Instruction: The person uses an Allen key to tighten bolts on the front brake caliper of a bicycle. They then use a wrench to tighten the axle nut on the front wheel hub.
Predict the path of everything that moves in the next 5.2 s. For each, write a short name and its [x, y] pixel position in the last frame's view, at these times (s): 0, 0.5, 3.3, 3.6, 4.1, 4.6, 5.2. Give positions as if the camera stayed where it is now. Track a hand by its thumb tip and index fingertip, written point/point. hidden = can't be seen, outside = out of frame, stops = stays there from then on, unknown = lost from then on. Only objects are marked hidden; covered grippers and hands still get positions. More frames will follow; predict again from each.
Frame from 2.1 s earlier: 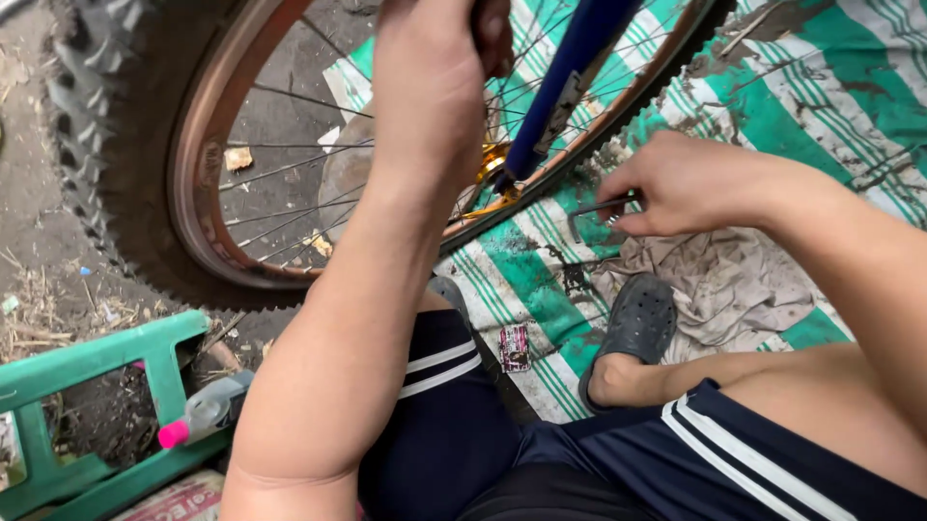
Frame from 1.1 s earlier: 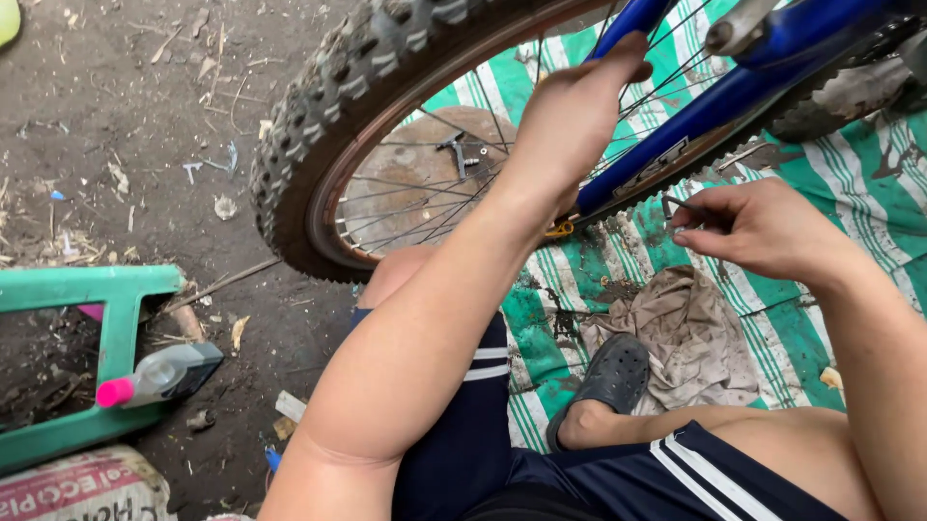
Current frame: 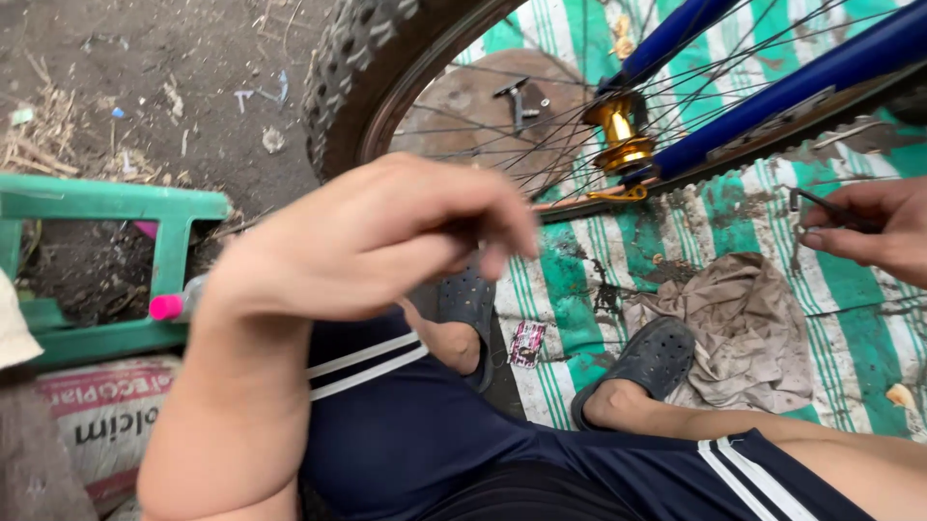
dark L-shaped Allen key: [826, 205] [822, 209] [926, 207] [880, 211] [818, 223] [800, 233] [767, 201]
left hand: [432, 241]/[529, 250] [239, 252]/[304, 231] [608, 191]/[597, 202] [638, 205]/[619, 203] [632, 293]/[659, 282] [709, 222]/[698, 259] [627, 166]/[696, 137]
right hand: [804, 236]/[806, 221] [811, 248]/[808, 230] [902, 244]/[903, 227] [850, 243]/[854, 245] [800, 256]/[791, 237] [774, 267]/[766, 233] [741, 201]/[745, 167]

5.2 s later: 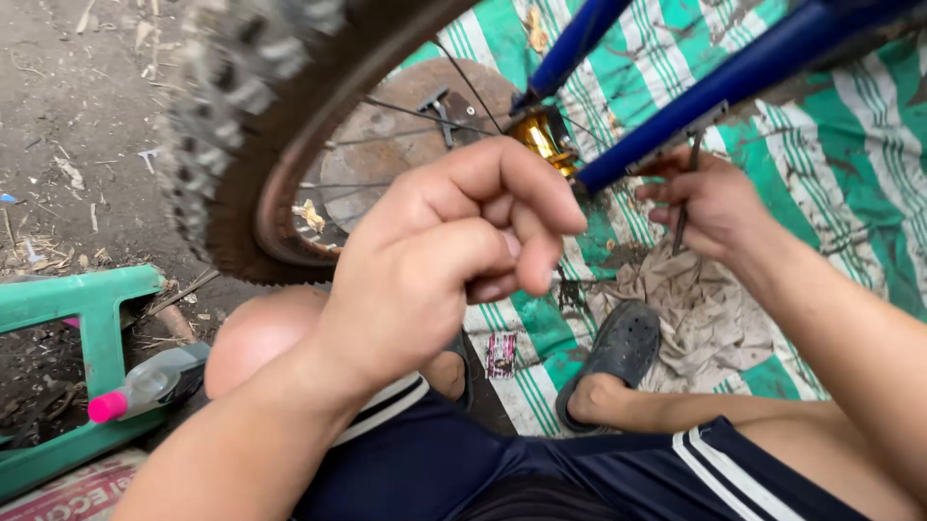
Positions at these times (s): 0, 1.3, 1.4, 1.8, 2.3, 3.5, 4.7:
dark L-shaped Allen key: [687, 195] [648, 211] [651, 215] [656, 202] [654, 200] [646, 196] [694, 161]
left hand: [507, 261]/[568, 226] [570, 201]/[571, 135] [574, 184]/[561, 129] [600, 142]/[580, 122] [599, 135]/[566, 144] [570, 146]/[579, 153] [599, 223]/[652, 203]
right hand: [663, 198]/[660, 165] [618, 161]/[616, 140] [616, 172]/[611, 147] [627, 177]/[592, 146] [621, 172]/[614, 161] [620, 178]/[575, 120] [665, 167]/[641, 157]

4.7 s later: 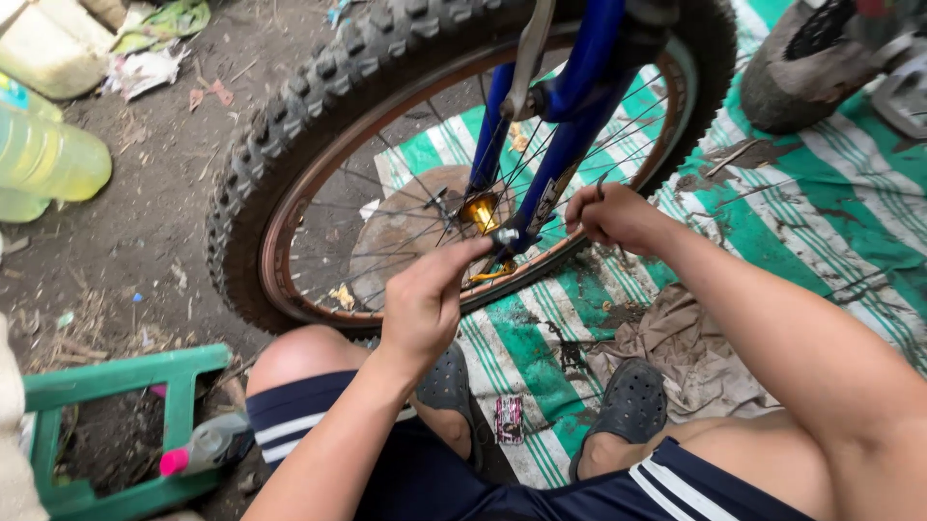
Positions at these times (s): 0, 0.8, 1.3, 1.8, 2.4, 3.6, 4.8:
dark L-shaped Allen key: [608, 217] [718, 315] [703, 310] [705, 284] [680, 294] [696, 294] [660, 304]
black brake pad with threaded post: [504, 236] [567, 288] [565, 296] [569, 287] [546, 276] [575, 284] [557, 274]
small silver washer: hidden hidden hidden hidden [568, 291] [490, 296] hidden
small silver barrel nut: hidden [602, 312] [593, 326] [585, 319] [585, 292] [510, 293] hidden
left hand: [461, 258]/[492, 241] [527, 288]/[558, 255] [547, 310]/[556, 282] [538, 299]/[553, 273] [546, 284]/[552, 276] [507, 234]/[536, 264] [551, 287]/[558, 274]
right hand: [586, 224]/[566, 219] [596, 300]/[583, 277] [588, 306]/[588, 289] [590, 293]/[595, 271] [568, 309]/[566, 279] [592, 294]/[600, 284] [581, 275]/[584, 281]

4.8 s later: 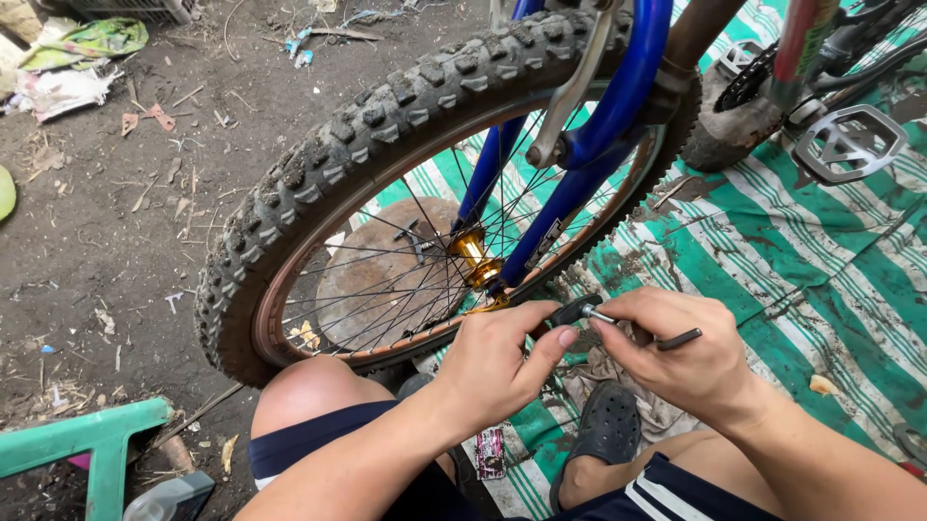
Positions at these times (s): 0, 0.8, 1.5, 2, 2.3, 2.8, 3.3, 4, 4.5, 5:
dark L-shaped Allen key: [676, 340] [584, 337] [583, 323] [603, 318] [588, 330] [625, 316] [598, 324] [660, 299] [633, 322] [627, 320]
black brake pad with threaded post: [571, 313] [562, 254] [561, 254] [551, 245] [562, 247] [561, 247] [567, 253] [499, 212] [519, 157] [517, 155]
small silver washer: hidden [520, 322] [528, 327] [530, 327] [532, 335] [544, 330] [550, 336] [597, 308] [587, 336] [589, 337]
small silver barrel nut: hidden [536, 318] [555, 323] [571, 328] hidden hidden hidden hidden hidden hidden
left hand: [569, 327]/[568, 311] [527, 266]/[556, 278] [529, 272]/[558, 282] [522, 264]/[555, 277] [530, 269]/[561, 284] [528, 267]/[562, 282] [536, 271]/[565, 288] [477, 222]/[505, 236] [504, 138]/[525, 159] [499, 122]/[516, 159]
right hand: [596, 313]/[599, 319] [534, 329]/[531, 302] [539, 332]/[528, 324] [541, 326]/[531, 311] [525, 336]/[521, 325] [541, 330]/[535, 321] [548, 337]/[544, 328] [597, 311]/[594, 302] [586, 338]/[583, 330] [592, 338]/[588, 329]

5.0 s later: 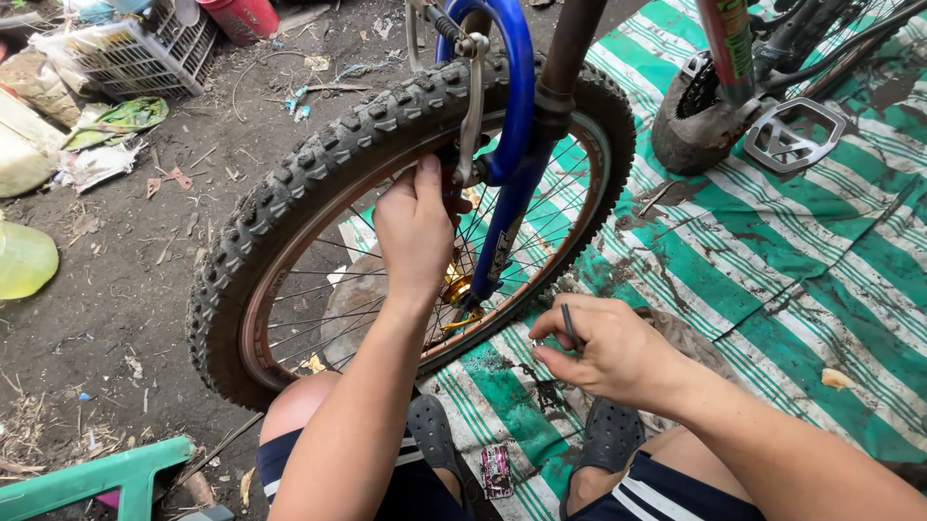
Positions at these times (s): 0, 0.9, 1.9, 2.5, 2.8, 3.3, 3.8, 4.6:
dark L-shaped Allen key: [569, 324] [557, 317] [539, 175] [520, 181] [531, 173] [589, 234] [568, 261] [507, 178]
black brake pad with threaded post: [450, 185] [447, 175] [452, 179] [453, 170] [450, 165] [453, 163] [458, 165] [451, 158]
small silver barrel nut: hidden hidden hidden hidden hidden hidden [540, 222] [473, 157]
left hand: [427, 159]/[453, 189] [424, 147]/[431, 154] [432, 154]/[455, 170] [435, 152]/[455, 171] [430, 150]/[450, 166] [435, 154]/[450, 179] [436, 157]/[451, 159] [428, 152]/[452, 174]
right hand: [539, 344]/[534, 335] [529, 337]/[527, 329] [481, 152]/[485, 142] [478, 148]/[477, 145] [488, 147]/[482, 136] [567, 232]/[532, 237] [551, 226]/[535, 203] [475, 154]/[479, 149]

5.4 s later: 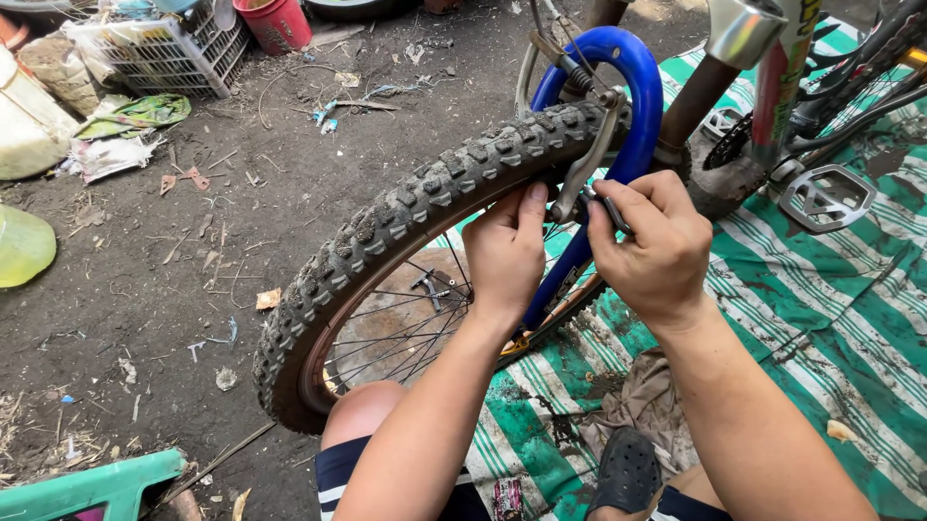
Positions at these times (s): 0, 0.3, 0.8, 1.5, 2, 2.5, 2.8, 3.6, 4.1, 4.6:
dark L-shaped Allen key: [616, 216] [622, 215] [623, 217] [637, 221] [633, 218] [618, 220] [615, 225] [634, 228] [619, 225] [618, 222]
right hand: [594, 194]/[596, 184] [595, 190]/[601, 182] [593, 190]/[599, 182] [600, 194]/[608, 182] [597, 196]/[607, 183] [593, 196]/[593, 189] [588, 203]/[590, 193] [613, 206]/[604, 198] [596, 203]/[592, 199] [596, 197]/[592, 191]

